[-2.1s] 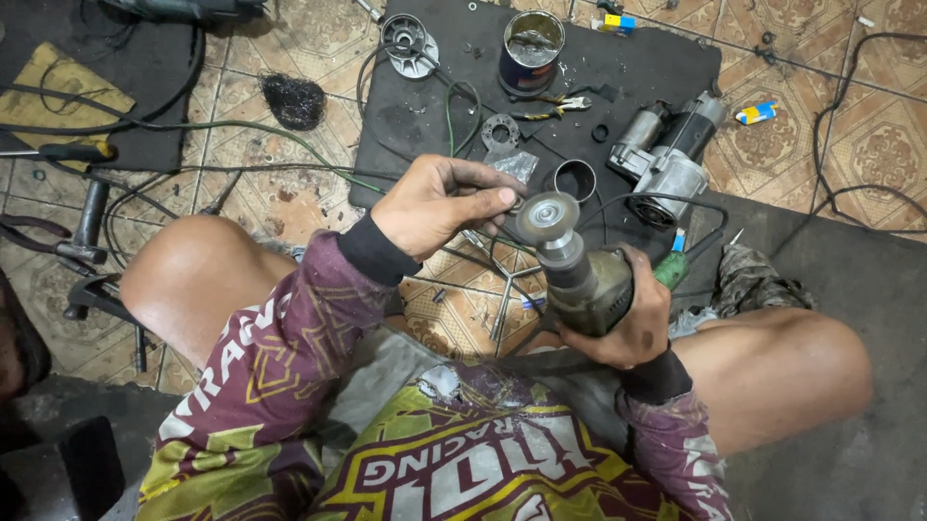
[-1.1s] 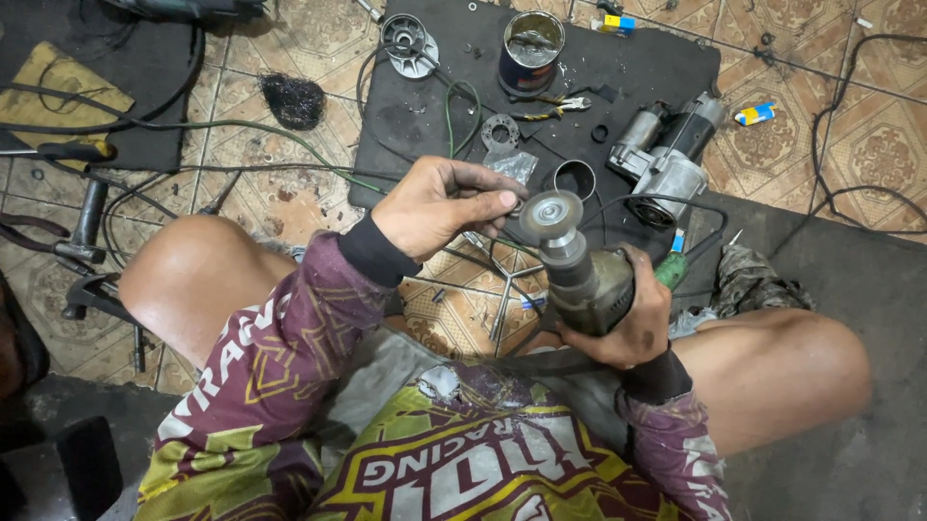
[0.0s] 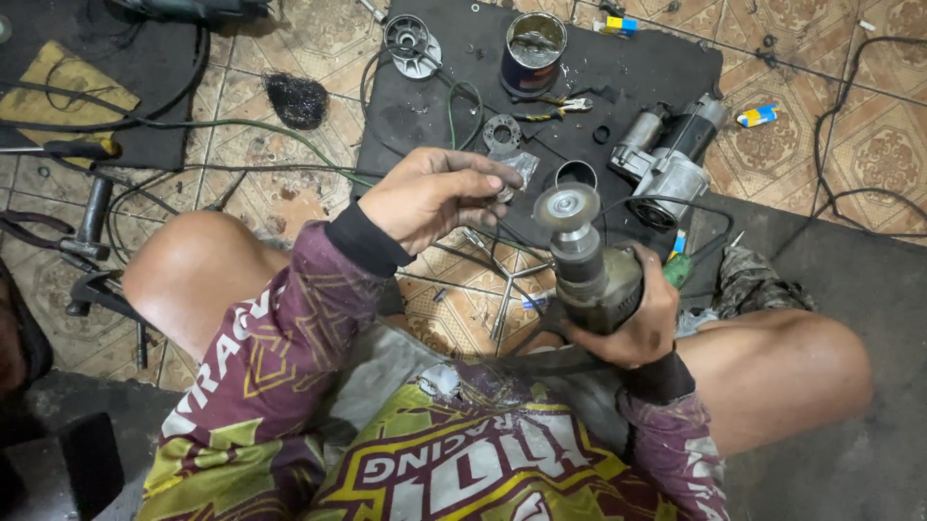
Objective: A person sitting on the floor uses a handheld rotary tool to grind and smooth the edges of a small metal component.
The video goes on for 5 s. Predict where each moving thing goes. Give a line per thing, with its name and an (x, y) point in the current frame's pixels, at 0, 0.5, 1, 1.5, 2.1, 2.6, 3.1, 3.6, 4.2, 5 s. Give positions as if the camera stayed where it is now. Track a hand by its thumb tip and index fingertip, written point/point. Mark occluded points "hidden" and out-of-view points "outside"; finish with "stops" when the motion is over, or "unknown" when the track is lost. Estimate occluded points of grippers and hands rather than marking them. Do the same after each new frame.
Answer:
small round metal component: (505, 192) (515, 199) stops
left hand: (495, 183)/(512, 173) (507, 193)/(518, 175) stops
right hand: (565, 318)/(619, 242) (558, 318)/(608, 244) (548, 328)/(609, 242) (562, 319)/(614, 242) stops

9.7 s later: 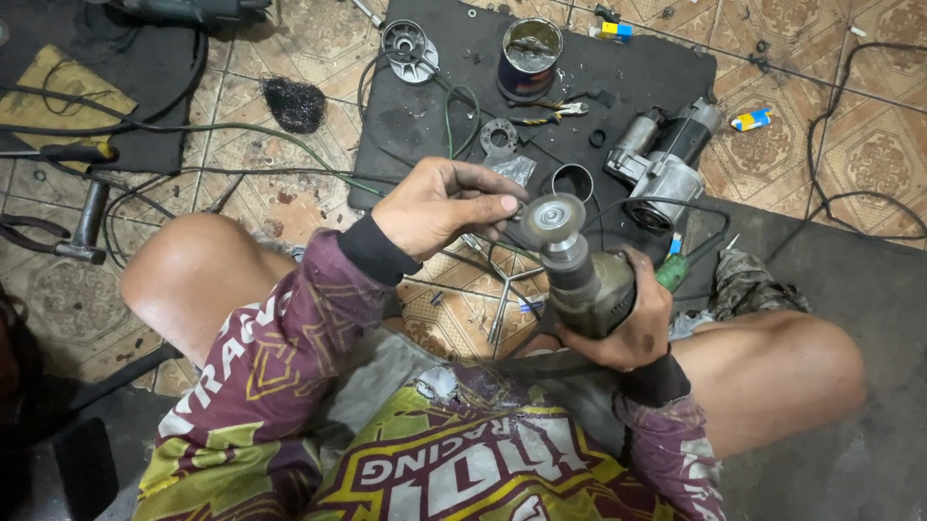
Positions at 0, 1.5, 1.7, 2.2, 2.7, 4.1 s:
right hand: (561, 323)/(611, 246) (558, 323)/(607, 248) (539, 322)/(615, 251) (559, 322)/(609, 247) stops

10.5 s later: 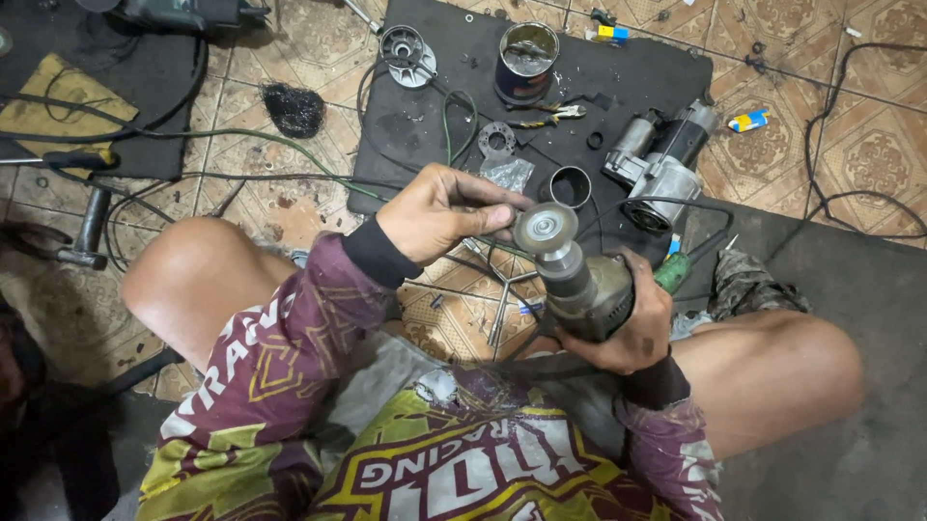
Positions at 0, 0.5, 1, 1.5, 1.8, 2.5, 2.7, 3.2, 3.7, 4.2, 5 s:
green electric drill with wire wheel: (581, 287) (601, 285) (582, 289) (582, 287) (584, 286) (597, 287) (594, 288) (582, 288) (581, 286) (585, 288) (607, 227)
left hand: (510, 215)/(521, 194) (508, 205)/(516, 184) (509, 208)/(518, 186) (512, 218)/(521, 194) (512, 218)/(521, 196) (502, 208)/(513, 176) (499, 216)/(514, 171) (510, 225)/(521, 159) (512, 227)/(522, 161) (519, 223)/(526, 166) (533, 296)/(543, 279)
right hand: (560, 326)/(611, 249) (565, 320)/(622, 248) (559, 326)/(612, 250) (561, 325)/(610, 250) (551, 333)/(614, 250) (559, 335)/(616, 248) (555, 335)/(618, 247) (555, 329)/(608, 248) (553, 324)/(606, 248) (532, 314)/(596, 251) (552, 283)/(596, 217)

